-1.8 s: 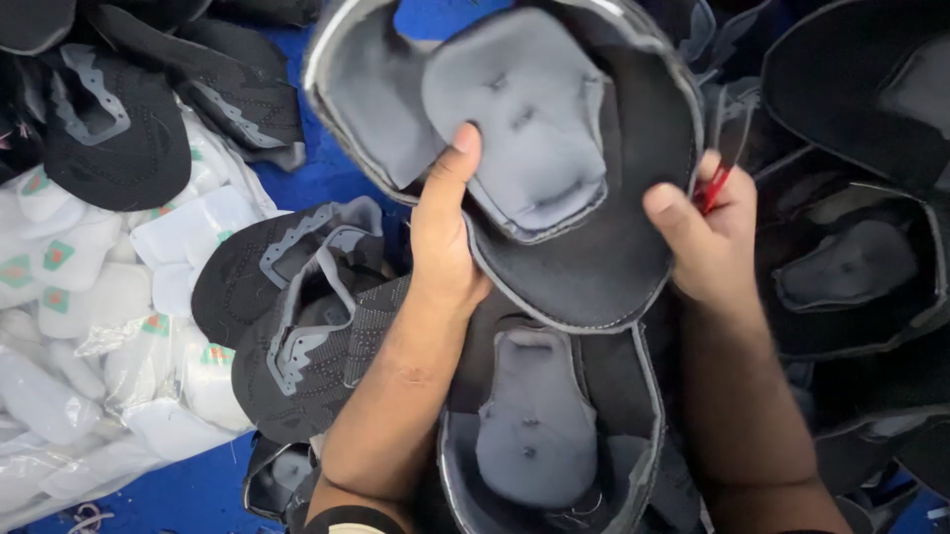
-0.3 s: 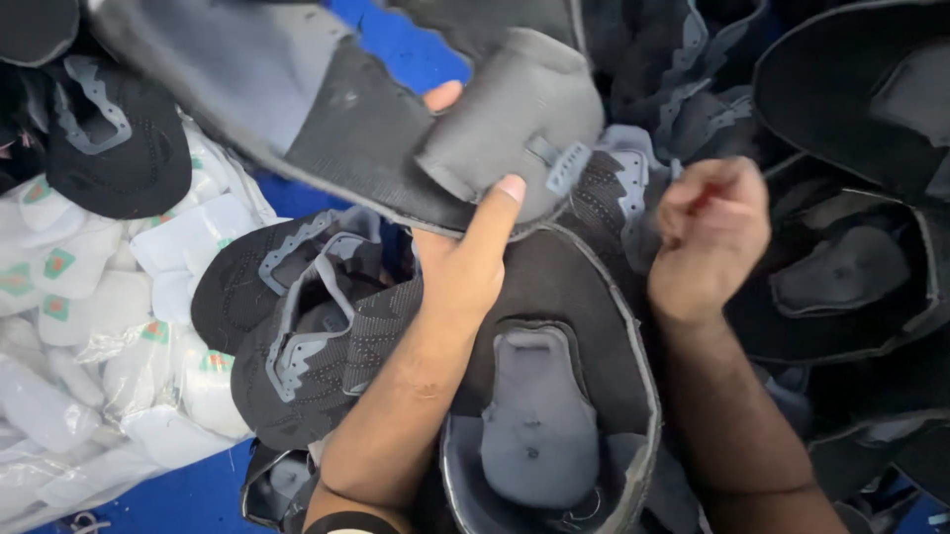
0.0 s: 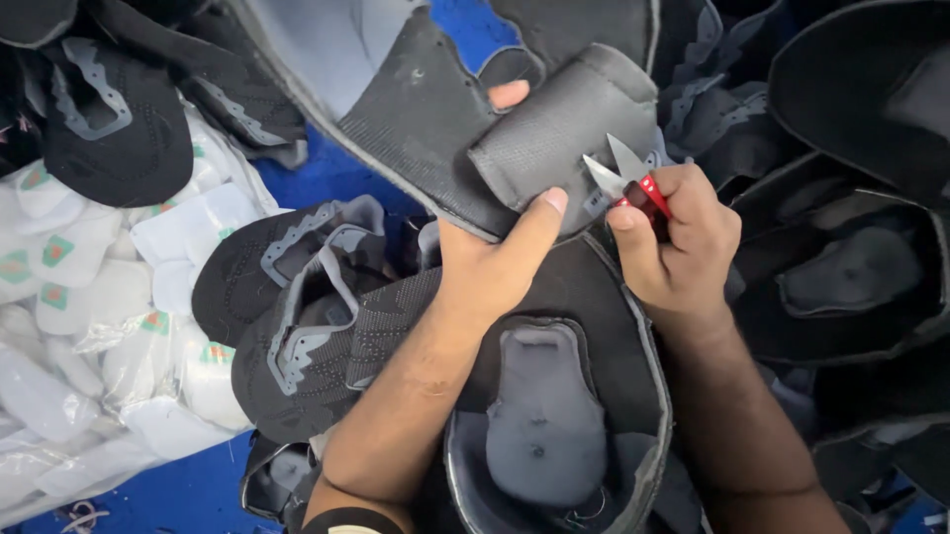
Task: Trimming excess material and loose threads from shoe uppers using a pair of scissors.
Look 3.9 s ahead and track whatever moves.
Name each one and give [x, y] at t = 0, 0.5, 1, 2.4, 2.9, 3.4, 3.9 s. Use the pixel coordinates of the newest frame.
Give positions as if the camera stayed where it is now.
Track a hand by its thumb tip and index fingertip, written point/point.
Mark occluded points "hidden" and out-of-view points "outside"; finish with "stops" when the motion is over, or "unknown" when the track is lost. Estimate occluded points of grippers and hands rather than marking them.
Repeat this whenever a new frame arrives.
red-handled thread snips: [635, 184] [632, 190] [644, 177] [628, 189] [618, 198] [638, 196] [601, 208]
black and grey shoe upper: [475, 104] [487, 107] [459, 108] [545, 107] [546, 111] [578, 121] [556, 125]
left hand: [552, 198]/[510, 111] [554, 201]/[518, 113] [513, 182]/[478, 100] [509, 161]/[482, 117] [500, 162]/[476, 115] [511, 155]/[503, 116] [499, 157]/[480, 119]
right hand: [614, 201]/[642, 203] [606, 205]/[636, 214] [630, 189]/[647, 206] [589, 207]/[652, 173] [587, 214]/[641, 182] [621, 207]/[660, 206] [578, 230]/[627, 198]

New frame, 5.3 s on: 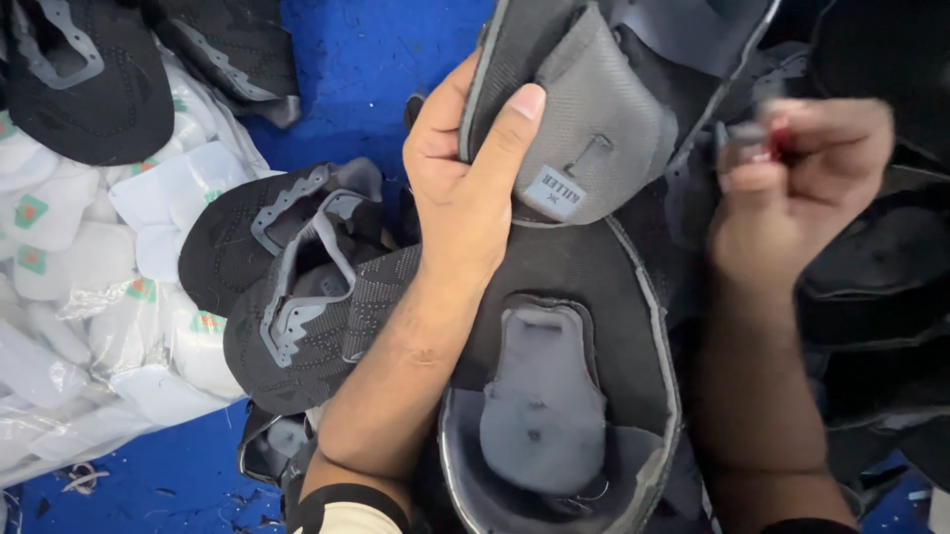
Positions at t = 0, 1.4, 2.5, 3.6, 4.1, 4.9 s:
red-handled thread snips: [769, 139] [805, 139] [825, 136] [913, 58] [802, 139] [870, 130]
black and grey shoe upper: [601, 96] [671, 55] [677, 67] [651, 105] [443, 74] [542, 33]
left hand: [527, 101]/[516, 54] [579, 162]/[549, 66] [616, 204]/[566, 57] [578, 169]/[597, 57] [602, 224]/[613, 184] [524, 134]/[543, 53]
right hand: [751, 166]/[788, 140] [718, 144]/[742, 121] [723, 132]/[737, 87] [836, 94]/[748, 64] [713, 129]/[718, 83] [766, 108]/[768, 50]

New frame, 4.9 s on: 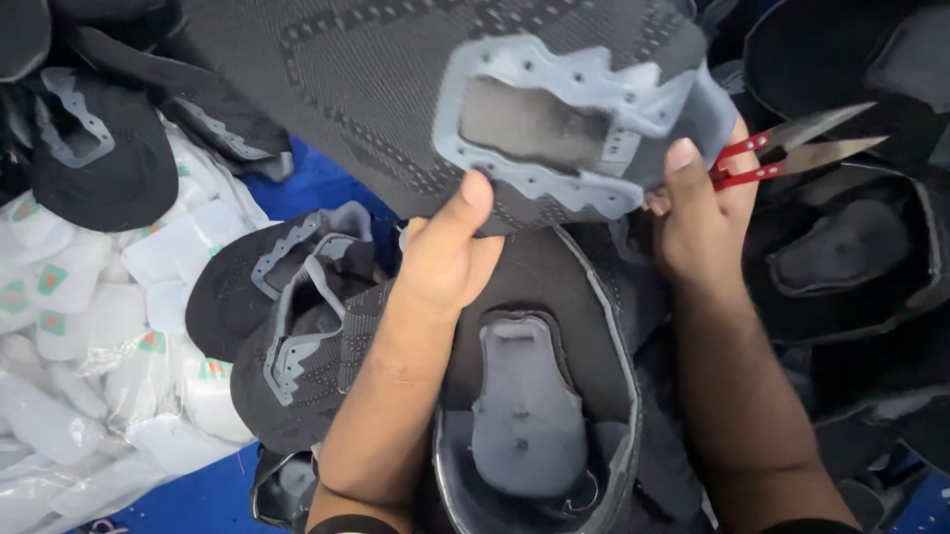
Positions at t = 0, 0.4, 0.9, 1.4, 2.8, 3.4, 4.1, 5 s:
red-handled thread snips: [775, 151] [778, 156] [721, 191] [723, 186] [750, 207] [789, 114] hidden [815, 95]
black and grey shoe upper: [482, 104] [488, 95] [515, 132] [524, 137] [550, 145] [623, 79] [622, 126] hidden
left hand: [474, 187]/[486, 119] [424, 150]/[471, 111] [513, 208]/[511, 134] [502, 192]/[506, 117] [482, 226]/[499, 240] [536, 270]/[564, 228] [446, 232]/[506, 107] unknown
right hand: [683, 142]/[680, 95] [735, 152]/[659, 130] [640, 178]/[628, 120] [627, 200]/[693, 112] [687, 198]/[668, 136] [627, 285]/[645, 150] [675, 152]/[678, 66] [811, 51]/[723, 119]

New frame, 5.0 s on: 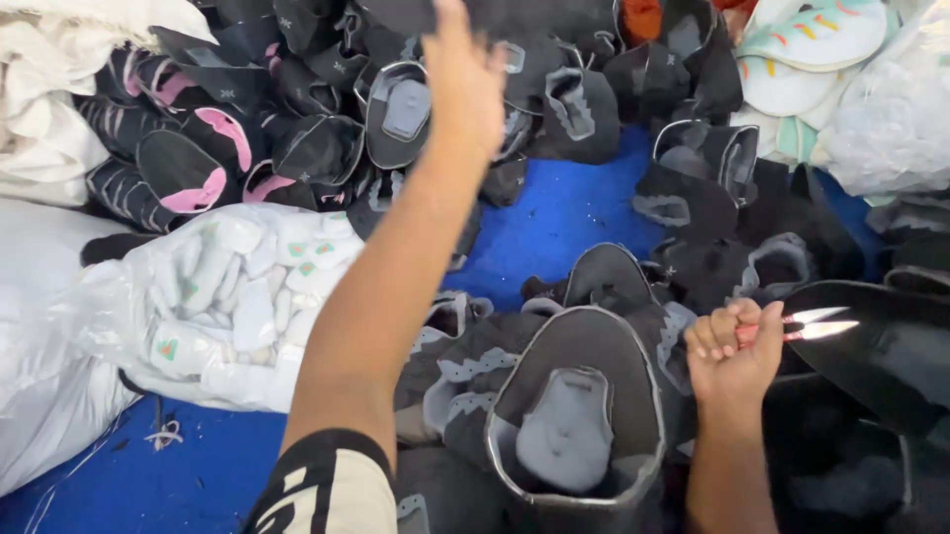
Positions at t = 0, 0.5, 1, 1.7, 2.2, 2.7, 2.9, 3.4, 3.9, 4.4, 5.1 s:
red-handled thread snips: [787, 326] [784, 340] [790, 339] [747, 326] [803, 350] [765, 347] [750, 346] [674, 321] [674, 358] [553, 384] [507, 385]
black and grey shoe upper: [573, 408] [573, 408] [573, 408] [573, 408] [573, 408] [573, 408] [573, 408] [564, 456] [477, 304] [446, 298] [459, 303]
left hand: [457, 18]/[476, 9] [660, 255]/[640, 223] [614, 311]/[564, 266] [589, 298]/[570, 299] [557, 368]/[571, 338] [501, 443]/[535, 385] [407, 519]/[473, 435] [486, 508]/[559, 458] [451, 319]/[478, 316] [446, 345]/[469, 325] [421, 324]/[454, 307]
right hand: [785, 306]/[735, 320] [778, 321]/[729, 335] [779, 323]/[735, 330] [710, 311]/[688, 319] [755, 315]/[745, 344] [761, 329]/[738, 342] [733, 313]/[719, 331] [645, 304]/[626, 323] [688, 357]/[666, 347] [550, 391]/[566, 389] [500, 396]/[529, 399]

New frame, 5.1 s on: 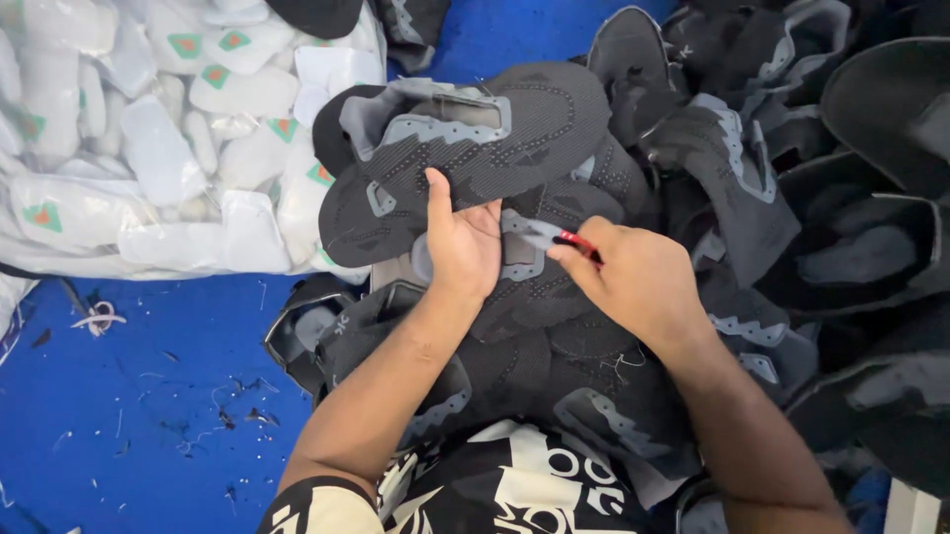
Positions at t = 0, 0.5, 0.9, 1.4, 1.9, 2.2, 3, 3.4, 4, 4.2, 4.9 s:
red-handled thread snips: [561, 237] [590, 232] [585, 181] [686, 200] [806, 222] [786, 231] [691, 317] [692, 324] [678, 304] [678, 324] [652, 302]
black and grey shoe upper: [475, 136] [472, 127] [478, 126] [539, 160] [644, 248] [628, 239] [635, 225] stops
left hand: [429, 171]/[468, 142] [413, 161]/[461, 133] [413, 165]/[464, 137] [446, 186]/[484, 151] [564, 234]/[580, 212] [565, 256]/[581, 230] [606, 231]/[522, 166] [635, 276]/[633, 256] [624, 296]/[627, 294] [610, 306]/[592, 275] [615, 314]/[622, 306]
right hand: [555, 252]/[588, 251] [572, 254]/[599, 254] [572, 185]/[608, 202] [592, 220]/[598, 197] [779, 242]/[748, 249] [725, 241]/[737, 253] [686, 329]/[693, 314] [681, 335]/[698, 321] [665, 312]/[683, 313] [664, 336]/[689, 330] [640, 308]/[675, 319]

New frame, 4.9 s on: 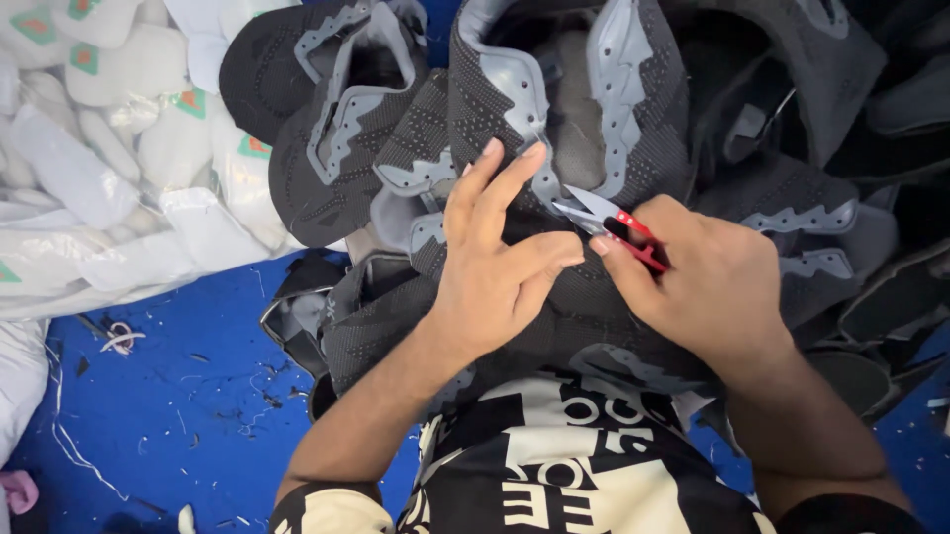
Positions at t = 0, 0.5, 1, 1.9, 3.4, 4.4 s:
red-handled thread snips: [615, 227] [617, 231] [716, 268] [691, 109] outside [721, 155]
left hand: [565, 257]/[572, 247] [504, 203]/[498, 187] [574, 57]/[566, 49] [577, 88]/[558, 89] [534, 65]/[531, 52] [523, 150]/[530, 91]
right hand: [600, 239]/[646, 244] [602, 248]/[642, 240] [671, 228]/[679, 253] [605, 103]/[672, 126] [859, 229]/[877, 229] [669, 145]/[660, 142]

